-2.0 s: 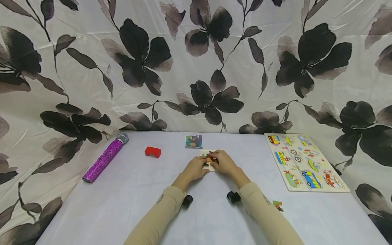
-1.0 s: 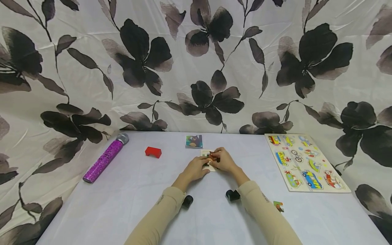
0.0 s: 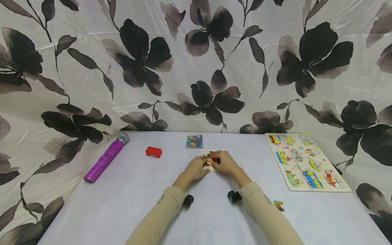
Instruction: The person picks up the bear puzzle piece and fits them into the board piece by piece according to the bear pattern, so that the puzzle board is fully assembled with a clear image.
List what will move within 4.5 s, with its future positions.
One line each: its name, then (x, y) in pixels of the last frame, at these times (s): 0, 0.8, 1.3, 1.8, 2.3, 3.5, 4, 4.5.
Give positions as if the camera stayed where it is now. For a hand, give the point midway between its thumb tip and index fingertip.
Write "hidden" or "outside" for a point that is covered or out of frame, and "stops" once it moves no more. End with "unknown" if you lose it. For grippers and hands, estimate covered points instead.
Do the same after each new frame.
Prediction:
right hand: (205, 159) (206, 160) (208, 158) (213, 157) (213, 157) (209, 159) (208, 162) (207, 161)

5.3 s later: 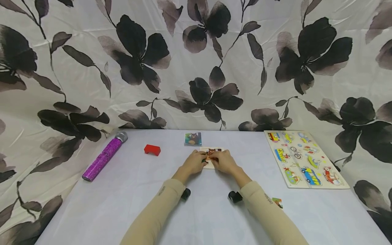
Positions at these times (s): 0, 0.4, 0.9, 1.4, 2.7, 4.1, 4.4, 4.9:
right hand: (204, 158) (204, 158) (204, 159) (203, 158) (203, 157) (208, 164) (222, 164) (246, 191)

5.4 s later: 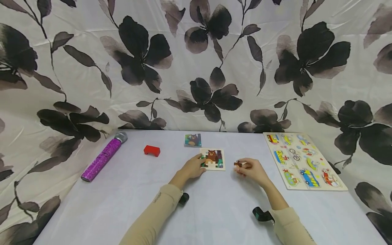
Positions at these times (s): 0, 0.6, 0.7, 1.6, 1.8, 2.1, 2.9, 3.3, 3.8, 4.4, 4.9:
orange and brown bear belly puzzle piece: (239, 164) (222, 151) (222, 151) (220, 146) (215, 155) (210, 162) stops
right hand: (230, 166) (217, 150) (216, 150) (216, 147) (212, 154) (207, 161) (204, 164) (206, 166) (214, 170) (265, 192) (272, 205)

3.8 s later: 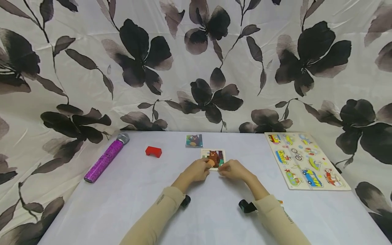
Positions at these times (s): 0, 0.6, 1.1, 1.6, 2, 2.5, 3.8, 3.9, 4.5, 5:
green corner puzzle piece: (281, 203) (281, 203) (279, 205) (263, 166) (236, 145) (221, 143) (210, 147) (209, 146) (206, 151) (206, 152)
right hand: (215, 170) (266, 192) (273, 205) (256, 165) (231, 144) (215, 141) (203, 144) (203, 144) (199, 148) (198, 151)

